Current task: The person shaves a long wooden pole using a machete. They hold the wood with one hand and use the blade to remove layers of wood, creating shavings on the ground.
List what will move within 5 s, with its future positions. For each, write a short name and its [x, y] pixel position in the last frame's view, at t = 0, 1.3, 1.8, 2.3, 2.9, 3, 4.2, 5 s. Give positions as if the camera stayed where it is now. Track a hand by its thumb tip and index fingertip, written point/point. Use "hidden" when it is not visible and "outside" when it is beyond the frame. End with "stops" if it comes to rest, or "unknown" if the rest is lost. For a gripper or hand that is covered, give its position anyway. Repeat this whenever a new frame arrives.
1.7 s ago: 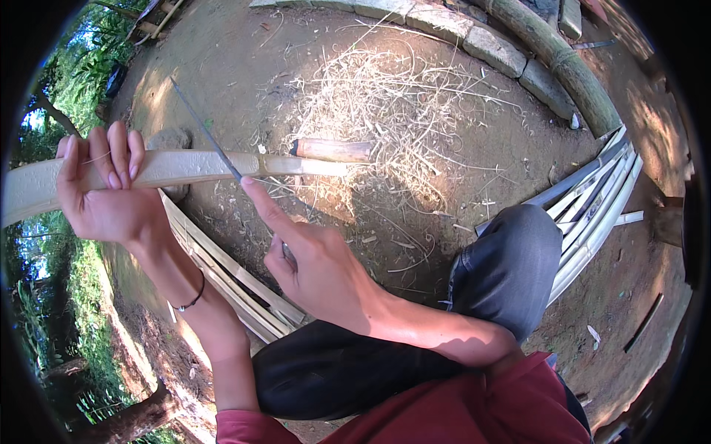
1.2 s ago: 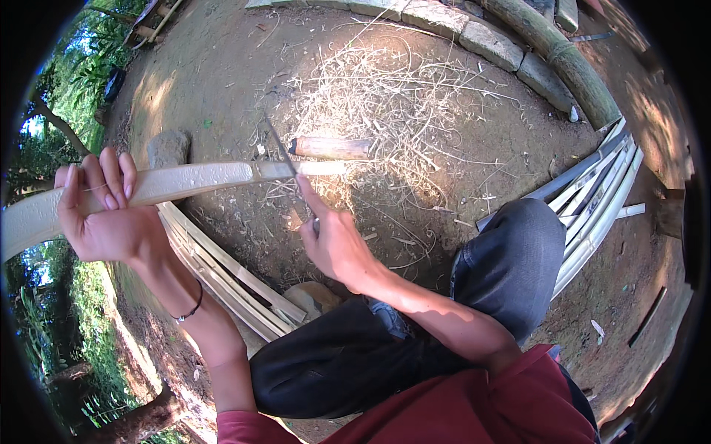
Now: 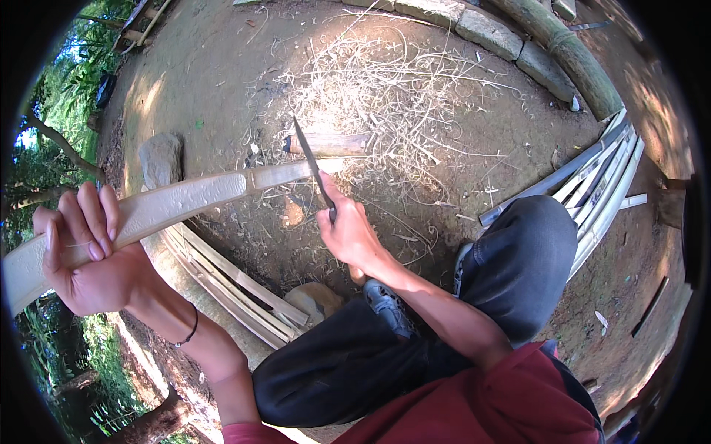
long pale bamboo strip: [147, 212] [139, 210] [169, 191] [150, 193] [82, 249] [84, 242] [356, 20] [114, 189]
machete with wooden handle: [314, 169] [309, 176] [331, 170] [335, 192] [316, 142] [313, 147] [370, 171] [388, 195]
left hand: [53, 231]/[69, 253] [54, 210]/[69, 236] [85, 214]/[92, 186] [70, 190]/[76, 206] [25, 206]/[41, 198] [26, 184]/[43, 183] [336, 226]/[348, 205] [47, 222]/[52, 236]
right hand: [327, 217]/[327, 174] [327, 225]/[323, 181] [342, 218]/[344, 181] [334, 231]/[342, 196] [292, 223]/[300, 167] [293, 225]/[300, 174] [348, 188]/[348, 187] [385, 218]/[394, 213]

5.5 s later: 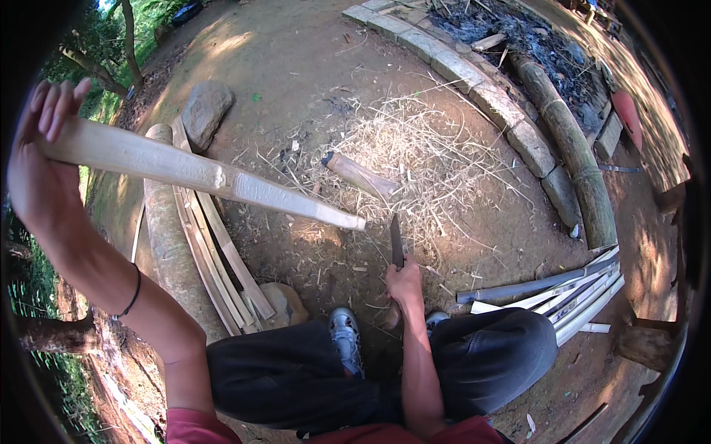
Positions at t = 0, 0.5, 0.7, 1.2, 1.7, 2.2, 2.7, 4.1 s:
long pale bamboo strip: [128, 153] [191, 106] [183, 74] [185, 52] [172, 52] [173, 53] [251, 134] hidden
machete with wooden handle: [398, 249] [392, 252] [395, 250] [395, 233] [395, 217] [349, 201] [353, 210] [365, 214]
right hand: [391, 266]/[397, 263] [384, 265]/[383, 261] [385, 264]/[391, 255] [388, 255]/[394, 240] [393, 239]/[401, 227] [351, 242]/[361, 209] [350, 247]/[363, 215] [368, 242]/[375, 219]

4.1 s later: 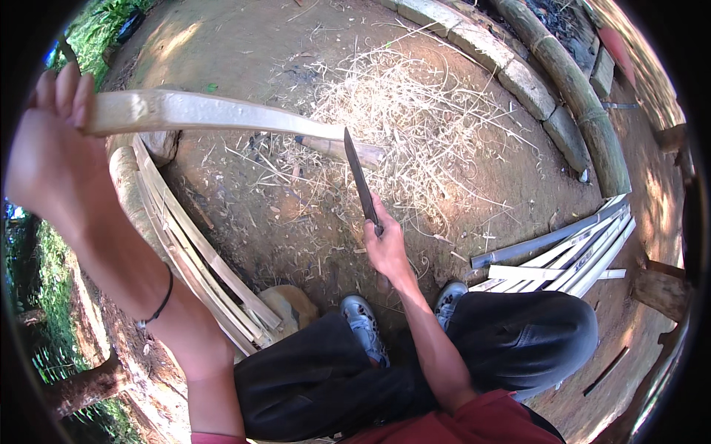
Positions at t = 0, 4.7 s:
machete with wooden handle: [363, 191] [335, 144]
right hand: [372, 223]/[375, 194] [346, 181]/[347, 151]

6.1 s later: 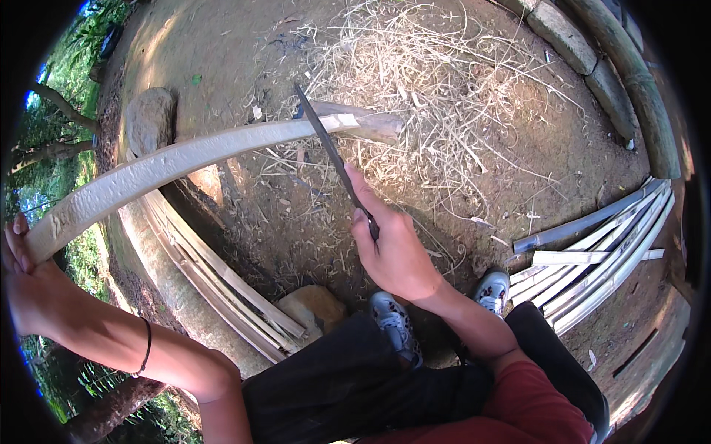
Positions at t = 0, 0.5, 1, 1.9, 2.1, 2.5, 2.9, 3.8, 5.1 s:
long pale bamboo strip: hidden hidden hidden [94, 199] [93, 213] [86, 219] [91, 221] [90, 216] [83, 216]
machete with wooden handle: [338, 163] [348, 169] [362, 154] [315, 145] [317, 142] [300, 136] [284, 142] [323, 136] [323, 131]
right hand: [361, 221]/[358, 167] [382, 222]/[368, 176] [380, 208]/[374, 166] [344, 196]/[337, 151] [339, 192]/[335, 151] [329, 200]/[321, 147] [313, 218]/[305, 160] [338, 200]/[337, 152] [339, 189]/[336, 142]

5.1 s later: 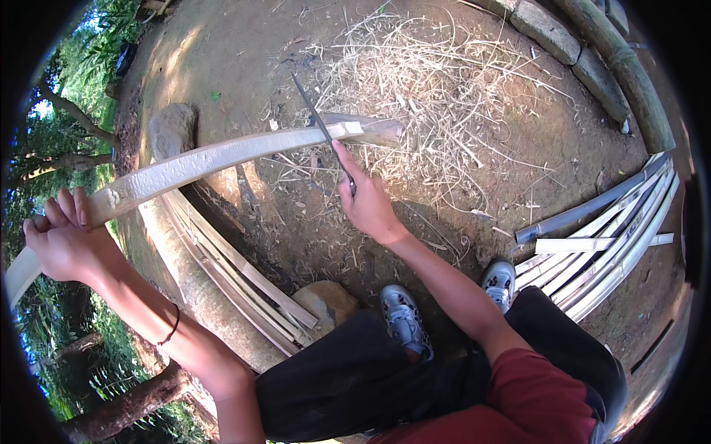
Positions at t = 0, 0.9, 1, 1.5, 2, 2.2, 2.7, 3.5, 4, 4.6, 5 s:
machete with wooden handle: [328, 137] [324, 135] [347, 130] [344, 133] [338, 129] [357, 146] [362, 149] [349, 142] [361, 141] [355, 137] [362, 138]
left hand: [38, 213]/[50, 235] [33, 228]/[49, 255] [33, 218]/[47, 247] [25, 216]/[41, 244] [27, 207]/[42, 239] [31, 207]/[45, 239] [35, 203]/[53, 220] [38, 206]/[59, 225] [28, 197]/[50, 220] [21, 195]/[44, 221] [24, 196]/[44, 227]
right hand: [344, 185]/[340, 145] [344, 183]/[338, 145] [359, 176]/[358, 141] [356, 173]/[354, 135] [353, 177]/[357, 138] [360, 179]/[376, 156] [372, 189]/[374, 178] [369, 193]/[379, 185] [377, 194]/[384, 180] [375, 185]/[382, 165] [378, 190]/[383, 179]

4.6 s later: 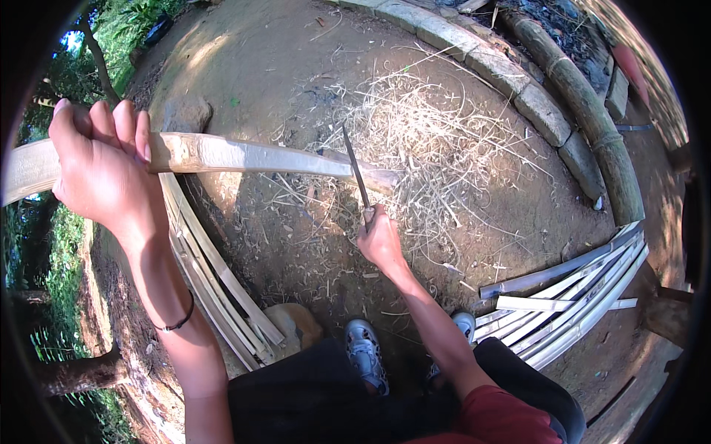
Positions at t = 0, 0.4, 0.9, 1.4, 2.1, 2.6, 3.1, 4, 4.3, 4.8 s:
long pale bamboo strip: [180, 152] [184, 150] [176, 155] [169, 159] [176, 148] [176, 146] [169, 153] [175, 157] [172, 149] [161, 156]
machete with wooden handle: [359, 178] [364, 181] [363, 186] [358, 190] [359, 191] [363, 193] [366, 201] [358, 197] [358, 187] [347, 183]
left hand: [73, 92]/[86, 134] [76, 96]/[84, 140] [72, 105]/[80, 145] [71, 115]/[77, 150] [72, 102]/[85, 133] stops
right hand: [366, 224]/[376, 208] [367, 229]/[374, 220] [369, 237]/[372, 232] [361, 241]/[365, 233] [362, 239]/[370, 231] [365, 249]/[374, 241] [371, 245]/[377, 242] [359, 246]/[369, 228] [359, 236]/[368, 221] [354, 233]/[358, 220]

